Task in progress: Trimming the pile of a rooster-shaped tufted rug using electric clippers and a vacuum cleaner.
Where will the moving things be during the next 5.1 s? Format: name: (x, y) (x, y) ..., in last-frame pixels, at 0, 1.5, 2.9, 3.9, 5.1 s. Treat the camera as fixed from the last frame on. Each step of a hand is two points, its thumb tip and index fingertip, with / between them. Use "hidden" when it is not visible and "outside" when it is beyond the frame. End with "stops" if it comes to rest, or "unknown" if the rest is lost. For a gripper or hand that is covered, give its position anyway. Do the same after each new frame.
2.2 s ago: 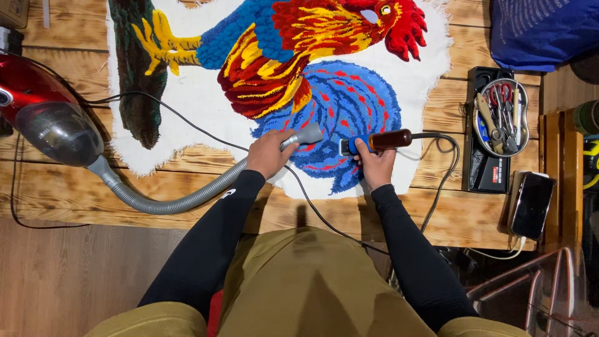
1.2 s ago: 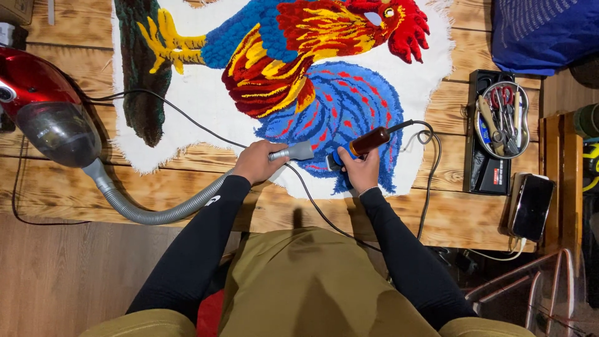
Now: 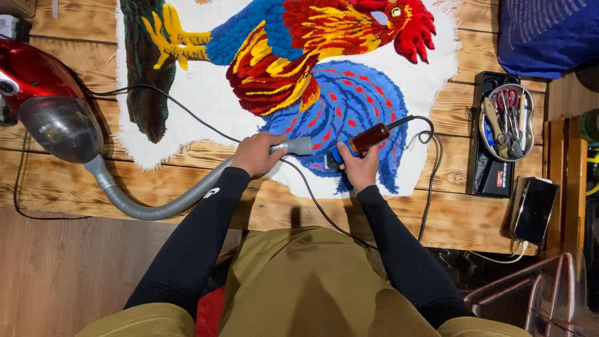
brown and blue electric clippers: (359, 144) (356, 145) (343, 149) (332, 152) (373, 153)
grey vacuum hose nozzle: (292, 147) (287, 149) (282, 150) (281, 156) (301, 144)
left hand: (285, 152)/(285, 140) (280, 154)/(280, 143) (275, 155)/(276, 144) (273, 161)/(275, 151) (295, 153)/(294, 141)
right hand: (339, 144)/(353, 142) (336, 145)/(352, 141) (324, 150)/(337, 146) (315, 154)/(329, 149) (357, 155)/(369, 146)

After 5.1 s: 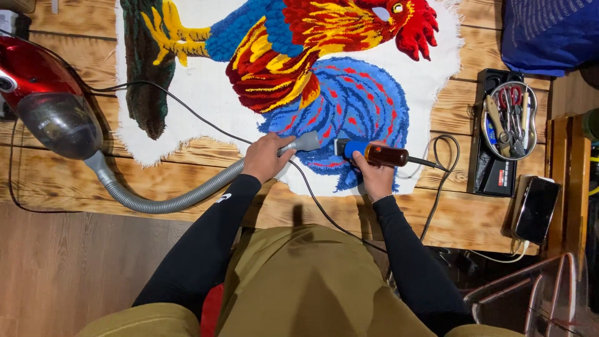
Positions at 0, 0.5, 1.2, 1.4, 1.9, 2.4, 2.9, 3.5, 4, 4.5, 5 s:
brown and blue electric clippers: (373, 153) (362, 154) (364, 154) (365, 153) (361, 152) (363, 153) (368, 151) (364, 151) (359, 151) (362, 150) (365, 162)
right hand: (356, 155)/(369, 146) (346, 157)/(360, 146) (348, 156)/(362, 144) (349, 156)/(365, 144) (346, 155)/(359, 141) (347, 156)/(360, 142) (353, 154)/(366, 142) (348, 152)/(362, 143) (342, 152)/(355, 143) (347, 151)/(359, 142) (350, 155)/(367, 154)

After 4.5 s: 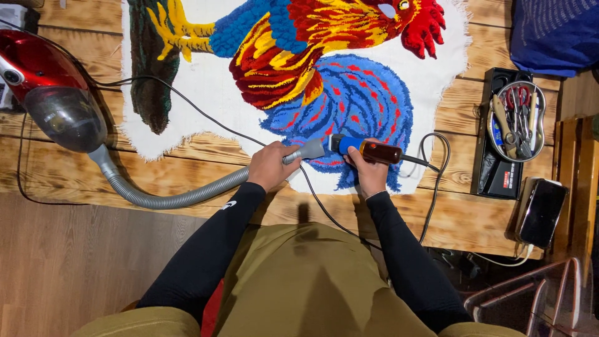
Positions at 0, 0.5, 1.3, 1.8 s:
brown and blue electric clippers: (366, 150) (369, 162) (355, 166) (357, 165)
right hand: (351, 151)/(364, 141) (354, 155)/(371, 154) (340, 162)/(352, 154) (344, 161)/(354, 151)

